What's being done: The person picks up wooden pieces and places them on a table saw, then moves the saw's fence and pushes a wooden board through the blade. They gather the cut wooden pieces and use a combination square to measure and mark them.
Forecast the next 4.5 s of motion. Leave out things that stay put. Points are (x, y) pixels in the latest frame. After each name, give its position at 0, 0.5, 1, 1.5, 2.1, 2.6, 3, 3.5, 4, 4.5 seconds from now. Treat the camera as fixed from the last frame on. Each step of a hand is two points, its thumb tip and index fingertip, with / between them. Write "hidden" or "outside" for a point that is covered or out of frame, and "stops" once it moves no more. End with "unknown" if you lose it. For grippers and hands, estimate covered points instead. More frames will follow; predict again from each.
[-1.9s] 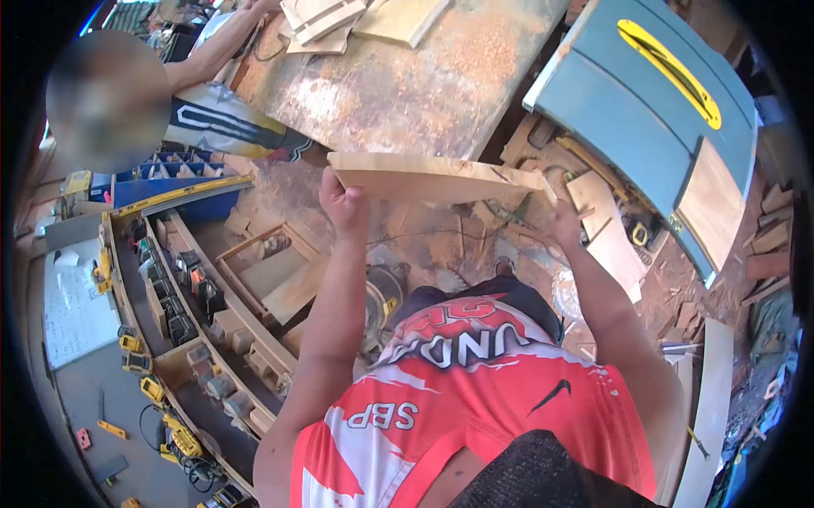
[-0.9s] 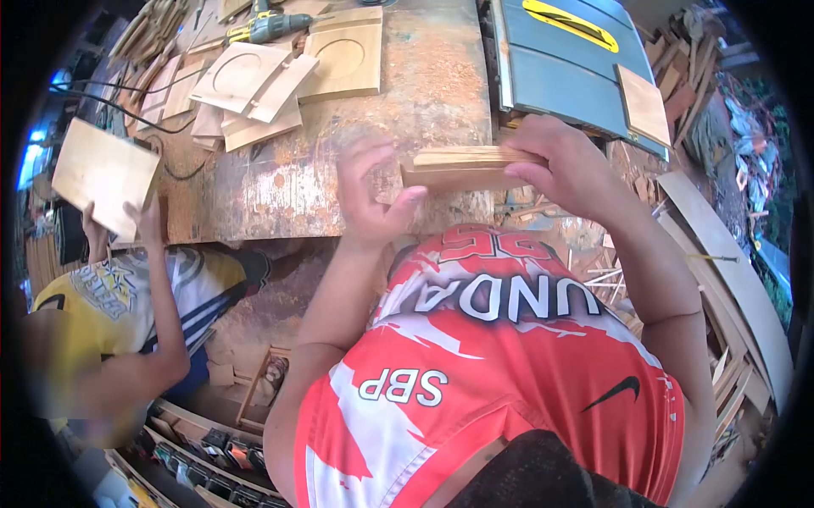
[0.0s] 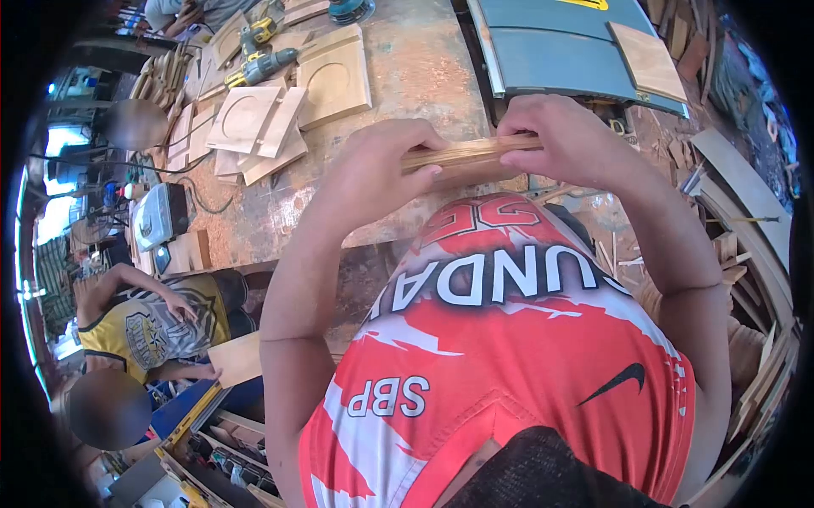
square wooden board with dark grain: (471, 168) (455, 179) (462, 181) (466, 183) (460, 182) (370, 221) (293, 236) (303, 223) (306, 224) (309, 231)
thin wooden strip: (471, 151) (474, 155) (477, 155) (470, 157) (450, 175) (376, 153) (315, 198) (278, 243) (275, 241) (283, 239)
left hand: (430, 165)/(434, 141) (426, 175)/(428, 157) (429, 180)/(430, 157) (424, 178)/(425, 161) (413, 201)/(394, 171) (308, 247)/(310, 233) (244, 262)/(251, 252) (276, 273)/(282, 279) (261, 244)/(256, 236) (272, 241)/(270, 234)
right hand: (514, 158)/(514, 136) (508, 163)/(511, 143) (513, 161)/(512, 142) (514, 162)/(511, 143) (518, 181)/(518, 155) (432, 170)/(422, 154) (340, 209)/(341, 200) (289, 236)/(280, 228) (289, 235)/(280, 224) (292, 236)/(289, 224)

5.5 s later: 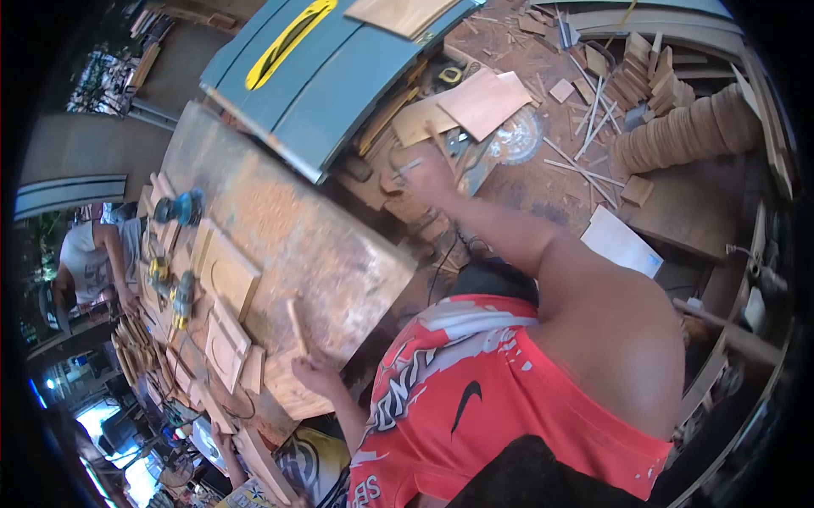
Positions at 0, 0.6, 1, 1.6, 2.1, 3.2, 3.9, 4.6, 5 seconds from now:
square wooden board with dark grain: (300, 385) (300, 385) (300, 385) (300, 385) (300, 385) (300, 385) (300, 383) (317, 382) (340, 352)
thin wooden strip: (298, 329) (286, 329) (281, 334) (282, 331) (283, 334) (286, 334) (302, 371) (316, 389) (350, 361)
pale pinkish wooden board: (483, 103) (475, 91) (355, 254) (328, 278) stops
long light wooden plank: (439, 114) (439, 114) (439, 114) (459, 108) (507, 82) (438, 136) stops
left hand: (311, 352)/(302, 356) (305, 345)/(305, 354) (298, 349)/(301, 354) (297, 347)/(303, 355) (294, 350)/(302, 357) (300, 347)/(305, 359) (321, 381)/(325, 389) (329, 405)/(328, 401) (361, 390)/(343, 382)
right hand: (410, 170)/(413, 157) (479, 114)/(475, 121) (399, 255)/(402, 253) (472, 100)/(472, 108) (523, 67)/(521, 70) (475, 204)/(474, 200) (595, 209)/(595, 201) (565, 199)/(562, 189) (403, 248)/(401, 231)

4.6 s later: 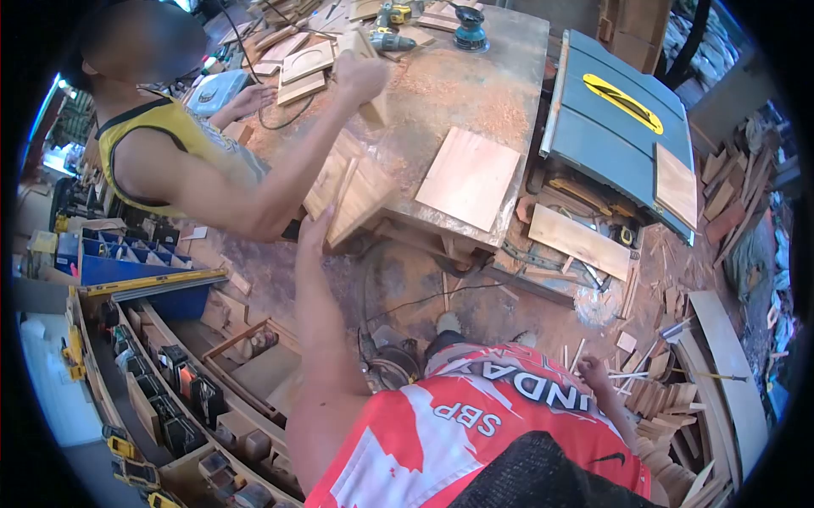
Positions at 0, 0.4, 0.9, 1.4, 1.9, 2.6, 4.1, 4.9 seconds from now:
square wooden board with dark grain: (347, 188) (425, 201) (476, 192) (532, 194) (520, 192) (602, 168) (617, 156) (617, 156)
thin wooden strip: (343, 188) (423, 212) (478, 192) (516, 176) (489, 177) (561, 124) (597, 150) (627, 164)
pale pinkish wooden board: (468, 178) (468, 178) (468, 178) (491, 162) (495, 154) (580, 127) (608, 129) hidden
left hand: (332, 205)/(328, 204) (394, 231)/(389, 211) (463, 208)/(452, 179) (522, 209)/(505, 186) (507, 213)/(493, 195) (575, 156)/(568, 140) (598, 177)/(596, 169) (688, 198)/(685, 179)
right hand: (579, 360)/(583, 355) (534, 235)/(535, 231) (504, 207)/(505, 209) (558, 219)/(560, 213) (558, 199)/(547, 187) (629, 194)/(624, 187) (666, 227)/(669, 216) (674, 364)/(673, 364)

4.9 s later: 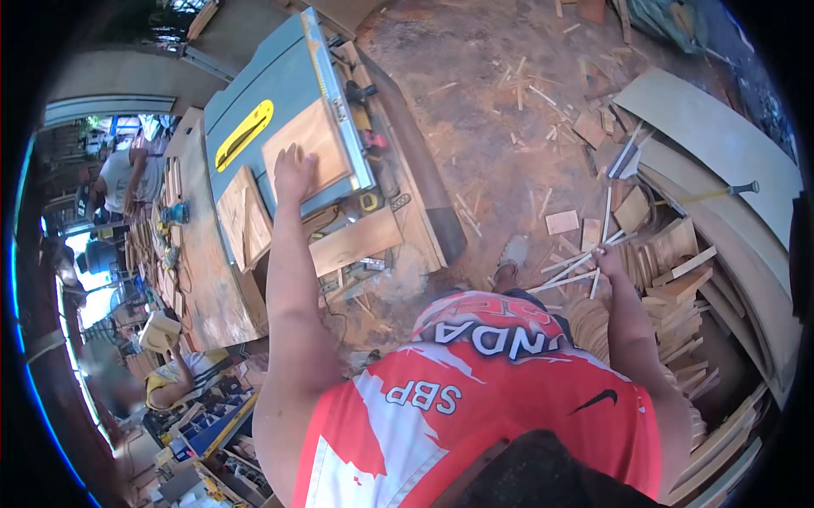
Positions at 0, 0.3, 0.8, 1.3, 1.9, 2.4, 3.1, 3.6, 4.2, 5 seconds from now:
yellow combination square with steel ruler: hidden hidden hidden hidden hidden (319, 12) (254, 61) (259, 119) (272, 156) (253, 139)
left hand: (311, 154)/(293, 142) (319, 150)/(304, 144) (312, 20)/(307, 16) (312, 18)/(297, 12) (308, 21)/(295, 22) (309, 20)/(293, 19) (235, 62)/(243, 63) (268, 121)/(272, 122) (278, 164)/(285, 165) (259, 145)/(267, 147)
right hand: (591, 249)/(598, 244) (589, 227)/(592, 224) (582, 107)/(585, 110) (373, 21)/(374, 24) (314, 53)/(312, 54) (337, 0)/outside (261, 42)/(279, 64) (257, 110)/(271, 114) (276, 149)/(284, 155) (253, 131)/(256, 137)

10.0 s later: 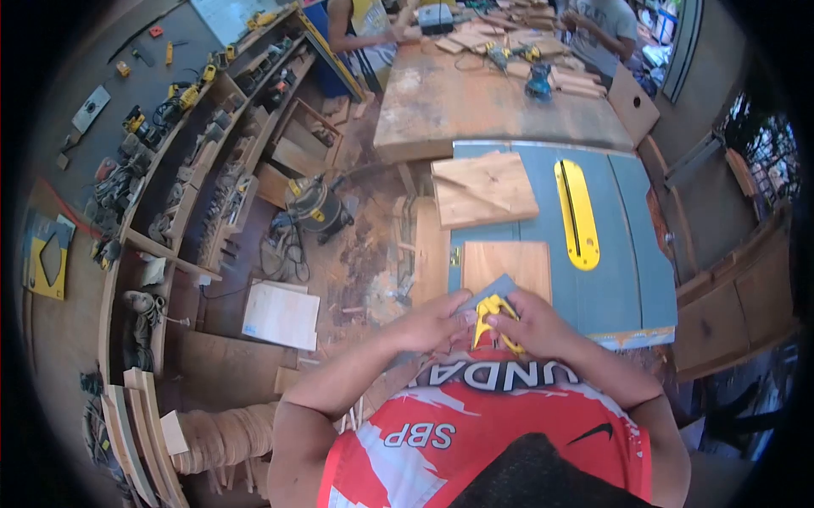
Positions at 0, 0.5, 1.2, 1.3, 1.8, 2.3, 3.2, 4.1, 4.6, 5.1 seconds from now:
left hand: (473, 313)/(472, 319) (476, 311)/(478, 321) (482, 315)/(479, 329) (482, 316)/(480, 333) (485, 319)/(481, 336) (485, 319)/(484, 333) (486, 320)/(487, 332) (486, 318)/(482, 338) (485, 315)/(483, 332) (484, 309)/(484, 321)
right hand: (490, 316)/(490, 308) (490, 315)/(491, 314) (496, 321)/(499, 317) (497, 321)/(496, 313) (499, 325)/(498, 317) (500, 326)/(501, 317) (500, 325)/(500, 317) (500, 325)/(509, 321) (499, 322)/(500, 317) (498, 312)/(501, 314)

